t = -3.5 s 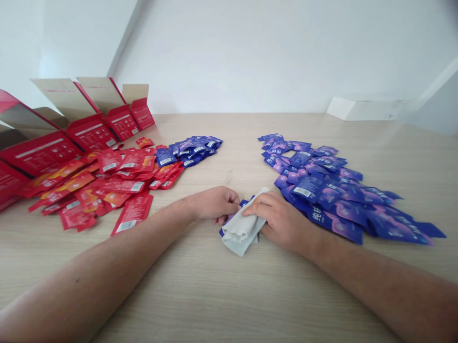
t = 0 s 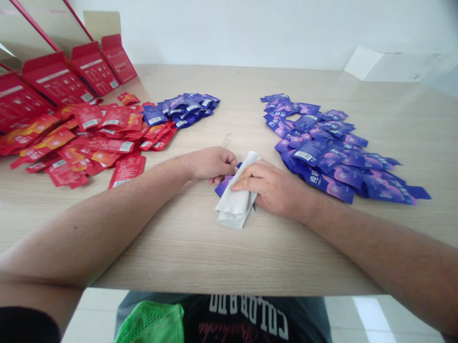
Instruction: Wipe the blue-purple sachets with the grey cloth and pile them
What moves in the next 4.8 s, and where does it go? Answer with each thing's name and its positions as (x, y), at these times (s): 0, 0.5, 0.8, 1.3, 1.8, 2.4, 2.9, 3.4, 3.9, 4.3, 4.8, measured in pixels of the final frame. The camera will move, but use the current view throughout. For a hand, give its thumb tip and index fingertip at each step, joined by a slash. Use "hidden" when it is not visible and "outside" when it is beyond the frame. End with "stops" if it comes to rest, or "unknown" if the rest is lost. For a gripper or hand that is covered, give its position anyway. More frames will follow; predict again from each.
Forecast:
grey-white folded cloth: (237, 196) (237, 190) (234, 202) (235, 191) (240, 185) (248, 170) (257, 159) (251, 169) (234, 199) (233, 204) (233, 207)
blue-purple sachet: (225, 184) (225, 182) (225, 184) (225, 181) (225, 180) (219, 164) (218, 183) (222, 185) (227, 186) (226, 187) (225, 189)
left hand: (236, 175)/(234, 176) (235, 175)/(233, 177) (235, 175)/(234, 177) (235, 174)/(234, 176) (236, 174)/(234, 176) (222, 154)/(218, 156) (232, 176)/(222, 170) (229, 178)/(224, 176) (236, 179)/(235, 182) stops
right hand: (251, 189)/(234, 190) (251, 187)/(236, 185) (248, 194)/(234, 195) (248, 189)/(232, 186) (253, 184)/(236, 181) (269, 164)/(251, 155) (270, 156)/(259, 147) (265, 162)/(253, 153) (246, 194)/(233, 192) (244, 197)/(231, 196) (245, 199)/(231, 200)

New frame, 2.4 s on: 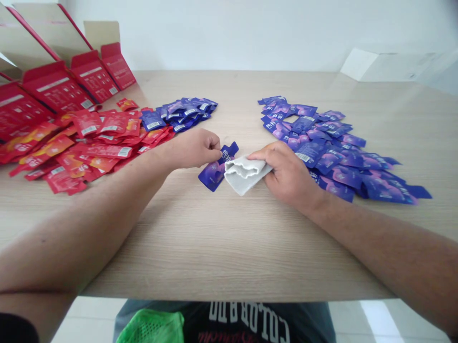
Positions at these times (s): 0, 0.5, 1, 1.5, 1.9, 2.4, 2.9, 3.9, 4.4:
grey-white folded cloth: (245, 174) (254, 163) (248, 173) (232, 204) (232, 209) (231, 211) (239, 191) (233, 209) (239, 192)
blue-purple sachet: (217, 169) (217, 187) (221, 189) (225, 190) stops
left hand: (220, 158)/(216, 160) (230, 180)/(220, 174) (227, 183)/(222, 180) (235, 183)/(233, 186) stops
right hand: (267, 167)/(248, 159) (267, 160)/(255, 151) (262, 166)/(250, 157) (244, 198)/(232, 196) (243, 201)/(229, 200) (243, 203)/(229, 205) (252, 188)/(236, 187) (246, 200)/(231, 200) (253, 190)/(236, 189)

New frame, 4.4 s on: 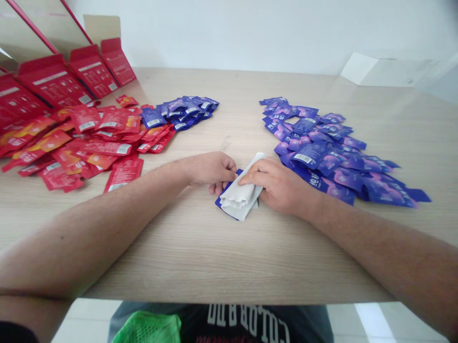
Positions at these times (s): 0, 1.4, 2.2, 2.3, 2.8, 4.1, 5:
grey-white folded cloth: (241, 191) (237, 200) (238, 195) (235, 205) (235, 208) (236, 205) (238, 195)
right hand: (255, 190)/(238, 188) (252, 196)/(234, 195) (254, 194)/(235, 191) (251, 198)/(234, 196) (250, 201)/(233, 200) (252, 199)/(234, 198) (255, 193)/(237, 190)

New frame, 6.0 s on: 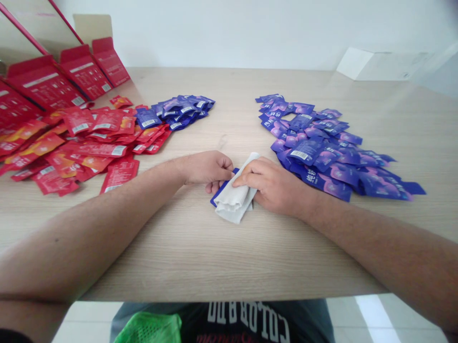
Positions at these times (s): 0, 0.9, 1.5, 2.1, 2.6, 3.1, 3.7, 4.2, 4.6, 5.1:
grey-white folded cloth: (235, 194) (235, 202) (234, 196) (230, 201) (236, 194) (236, 198) (236, 202) (235, 198) (237, 191) (234, 204)
right hand: (254, 190)/(234, 189) (250, 195)/(235, 193) (251, 192)/(233, 190) (245, 196)/(228, 194) (252, 190)/(233, 188) (251, 191)/(235, 190) (249, 195)/(234, 195) (249, 194)/(232, 191) (252, 190)/(234, 187) (248, 197)/(232, 195)

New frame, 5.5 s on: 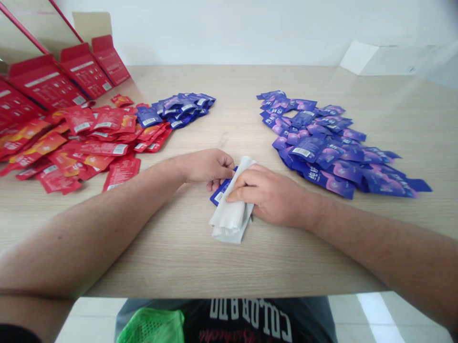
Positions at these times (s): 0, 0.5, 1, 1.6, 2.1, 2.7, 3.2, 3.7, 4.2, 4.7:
grey-white folded cloth: (232, 208) (239, 188) (233, 205) (235, 198) (230, 203) (243, 178) (242, 180) (241, 194) (244, 193) (237, 204)
blue-purple sachet: (222, 191) (224, 189) (222, 190) (223, 188) (222, 187) (184, 125) (151, 113) stops
blue-purple sachet: (283, 143) (283, 143) (283, 143) (283, 143) (283, 143) (283, 143) (283, 143) (283, 143) (283, 139) (234, 141)
left hand: (235, 180)/(231, 182) (234, 181)/(232, 182) (234, 180)/(232, 182) (234, 179)/(232, 182) (234, 179)/(232, 181) (173, 111)/(167, 115) (146, 98)/(142, 105) (264, 134)/(260, 139) (292, 134)/(287, 135) (238, 131)/(230, 138)
right hand: (247, 198)/(232, 197) (252, 188)/(235, 186) (249, 196)/(232, 195) (250, 193)/(234, 190) (246, 196)/(230, 195) (265, 171)/(242, 164) (261, 174)/(241, 168) (256, 186)/(241, 182) (256, 186)/(243, 182) (253, 194)/(237, 190)

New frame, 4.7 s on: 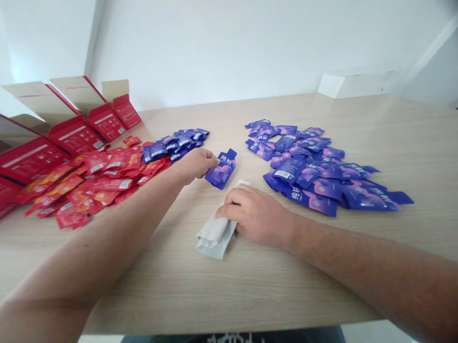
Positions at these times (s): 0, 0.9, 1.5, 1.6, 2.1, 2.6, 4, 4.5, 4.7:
grey-white folded cloth: (218, 230) (216, 220) (221, 210) (220, 212) (212, 229) (221, 212) (225, 211) stops
blue-purple sachet: (221, 170) (213, 207) stops
left hand: (221, 163)/(215, 168) (218, 197)/(216, 203) stops
right hand: (232, 219)/(219, 216) (229, 213)/(214, 212) (232, 206)/(217, 205) (232, 208)/(217, 206) (222, 222)/(210, 220) (231, 209)/(216, 207) (237, 207)/(220, 206) stops

